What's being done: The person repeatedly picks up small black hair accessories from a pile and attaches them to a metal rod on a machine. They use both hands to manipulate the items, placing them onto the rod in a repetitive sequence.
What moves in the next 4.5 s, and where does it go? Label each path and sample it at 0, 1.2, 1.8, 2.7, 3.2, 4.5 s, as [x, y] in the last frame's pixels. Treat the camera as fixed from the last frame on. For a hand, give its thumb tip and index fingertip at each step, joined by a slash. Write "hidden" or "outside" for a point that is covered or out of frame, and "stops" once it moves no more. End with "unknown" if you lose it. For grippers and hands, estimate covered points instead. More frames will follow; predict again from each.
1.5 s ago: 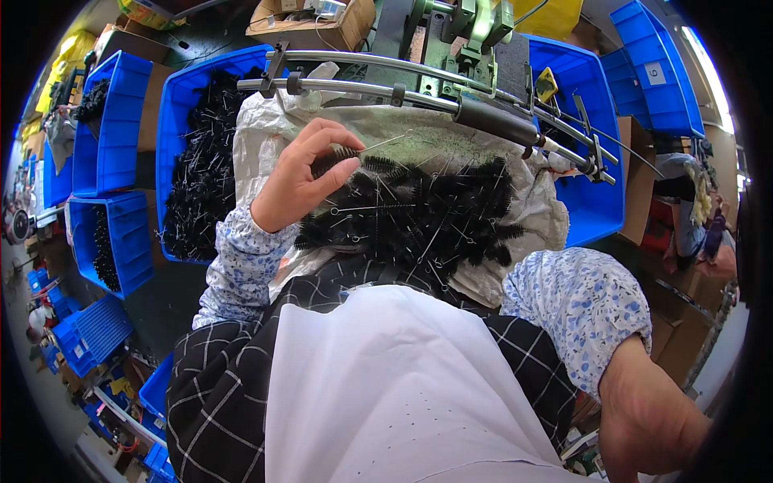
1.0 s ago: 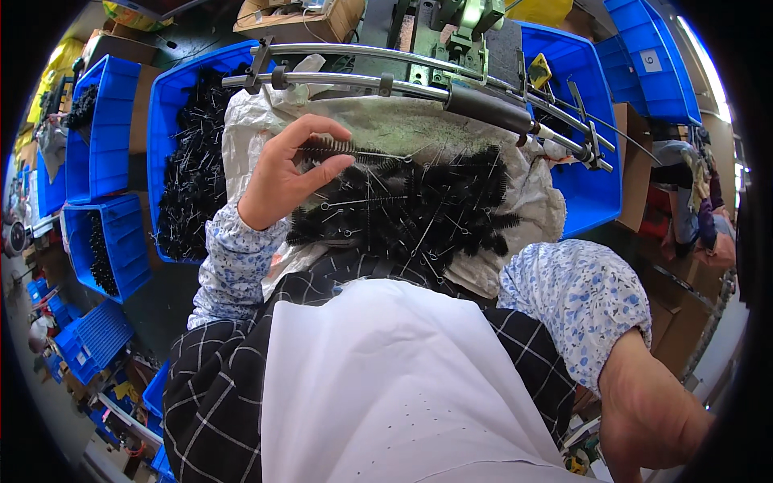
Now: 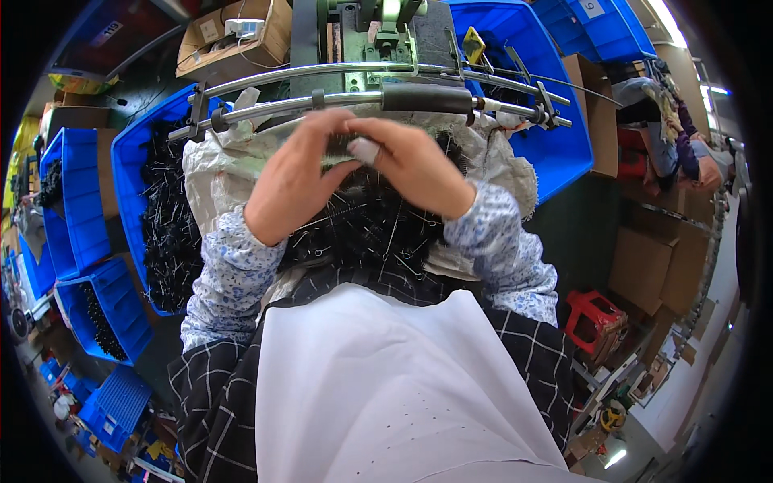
black bristle brush with wire stem: [342, 142] [415, 23] [400, 22] hidden hidden hidden
black bristle brush with wire stem: hidden [284, 158] [248, 141] [332, 137] [397, 64] [408, 18]
sliding machine guide with black grip: [426, 99] [426, 99] [390, 97] [418, 101] [418, 101] [394, 97]
left hand: [347, 163]/[345, 115] [284, 174]/[288, 143] [259, 159]/[252, 117] [306, 149]/[311, 125] [349, 154]/[338, 115] [295, 161]/[291, 129]
right hand: [362, 139]/[357, 118] [428, 30]/[423, 16] [415, 41]/[424, 25] [489, 27]/[492, 26] [408, 75]/[404, 58] [419, 40]/[427, 23]

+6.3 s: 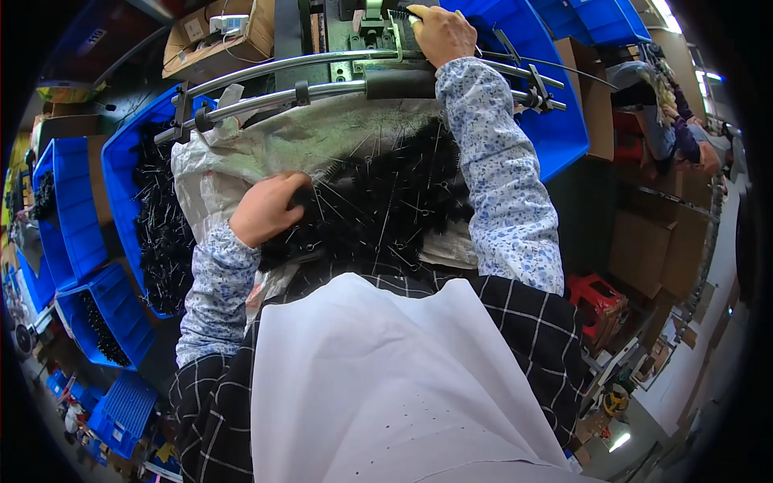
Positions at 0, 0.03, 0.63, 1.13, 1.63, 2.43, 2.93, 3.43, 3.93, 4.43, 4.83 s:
black bristle brush with wire stem: [403, 14] [404, 15] [407, 7] [378, 13] hidden hidden hidden hidden hidden hidden hidden
black bristle brush with wire stem: [303, 196] [304, 195] [249, 141] [262, 129] [299, 131] [409, 18] [404, 14] [408, 10] [373, 13] hidden hidden
black bristle brush with wire stem: hidden hidden hidden hidden hidden hidden hidden [287, 153] [272, 137] [297, 129] [350, 122]
sliding machine guide with black grip: [405, 83] [405, 83] [403, 84] [364, 84] [409, 84] [409, 84] [409, 84] [408, 82] [353, 84] [410, 85] [410, 85]
left hand: [298, 208]/[306, 185] [297, 207]/[305, 184] [253, 155]/[249, 129] [249, 145]/[253, 115] [283, 147]/[285, 120] [347, 216]/[359, 194] [324, 213]/[346, 187] [295, 168]/[297, 134] [275, 150]/[272, 118] [285, 145]/[281, 119] [333, 138]/[331, 111]
right hand: [413, 18]/[413, 10] [412, 18]/[412, 10] [426, 26]/[432, 11] [398, 22]/[398, 12] [452, 13]/[451, 10] [424, 22]/[423, 12] [416, 19]/[416, 11] [429, 25]/[438, 9] [387, 22]/[391, 16] [442, 10]/[442, 10] [461, 32]/[468, 19]

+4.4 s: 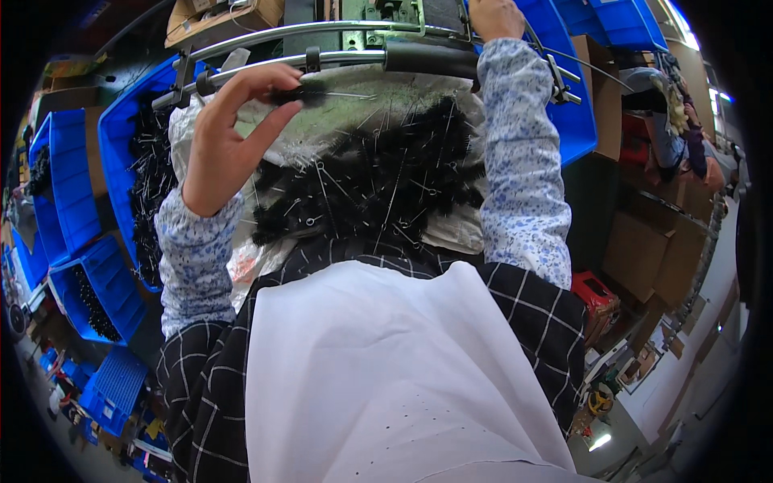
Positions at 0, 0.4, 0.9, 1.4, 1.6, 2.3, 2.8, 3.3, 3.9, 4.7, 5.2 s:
black bristle brush with wire stem: [307, 93] [365, 90] outside outside outside outside hidden hidden hidden hidden hidden
black bristle brush with wire stem: hidden hidden hidden [345, 153] [319, 129] [321, 99] [336, 97] [358, 68] outside outside outside
black bristle brush with wire stem: hidden hidden hidden hidden hidden hidden hidden hidden [357, 156] [330, 134] [324, 126]
sliding machine guide with black grip: [431, 59] [431, 59] [431, 59] [431, 59] [431, 59] [386, 53] [434, 58] [434, 58] [434, 58] [425, 58] [382, 53]
left hand: [293, 110]/[291, 82] [344, 106]/[345, 78] [338, 181]/[348, 156] [341, 164]/[349, 141] [324, 143]/[329, 115] [304, 110]/[313, 79] [308, 105]/[316, 80] [346, 90]/[336, 51] [360, 170]/[360, 150] [321, 132]/[321, 110] [311, 122]/[313, 101]
right hand: outside [485, 15]/[493, 3] [444, 1]/outside outside outside outside outside [386, 73]/[386, 45] outside [447, 5]/outside outside

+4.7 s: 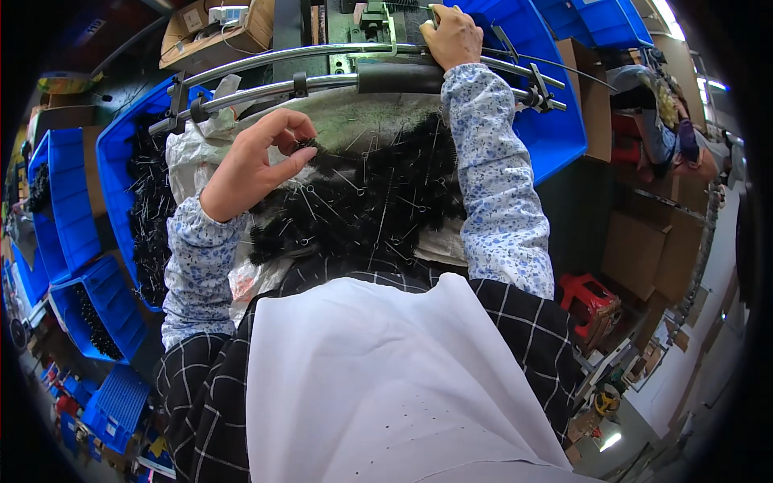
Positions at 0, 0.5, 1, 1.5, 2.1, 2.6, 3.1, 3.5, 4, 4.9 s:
black bristle brush with wire stem: [405, 4] [375, 8] [431, 9] hidden hidden hidden hidden hidden hidden hidden
black bristle brush with wire stem: [316, 158] [311, 151] [307, 134] [321, 126] [405, 10] [400, 8] [404, 3] [369, 8] [412, 7] hidden
black bristle brush with wire stem: hidden hidden hidden hidden hidden hidden [286, 145] [280, 146] [287, 135] [409, 13]
sliding machine guide with black grip: [401, 78] [360, 77] [407, 79] [407, 79] [407, 79] [407, 79] [401, 78] [349, 79] [407, 78] [407, 78]
left hand: [308, 157]/[306, 135] [297, 147]/[298, 128] [294, 130]/[291, 107] [311, 120]/[307, 91] [239, 208]/[234, 170] [270, 170]/[269, 146] [287, 157]/[288, 138] [292, 156]/[298, 129] [284, 149]/[283, 121] [385, 162]/[375, 128]
right hand: [423, 20]/[430, 7] [399, 17]/[402, 6] [453, 10]/[454, 11] [322, 146]/[312, 119] [425, 13]/[422, 14] [416, 13]/[414, 8] [421, 19]/[432, 0] [385, 17]/[389, 9] [434, 14]/[436, 8] [418, 23]/[421, 10]

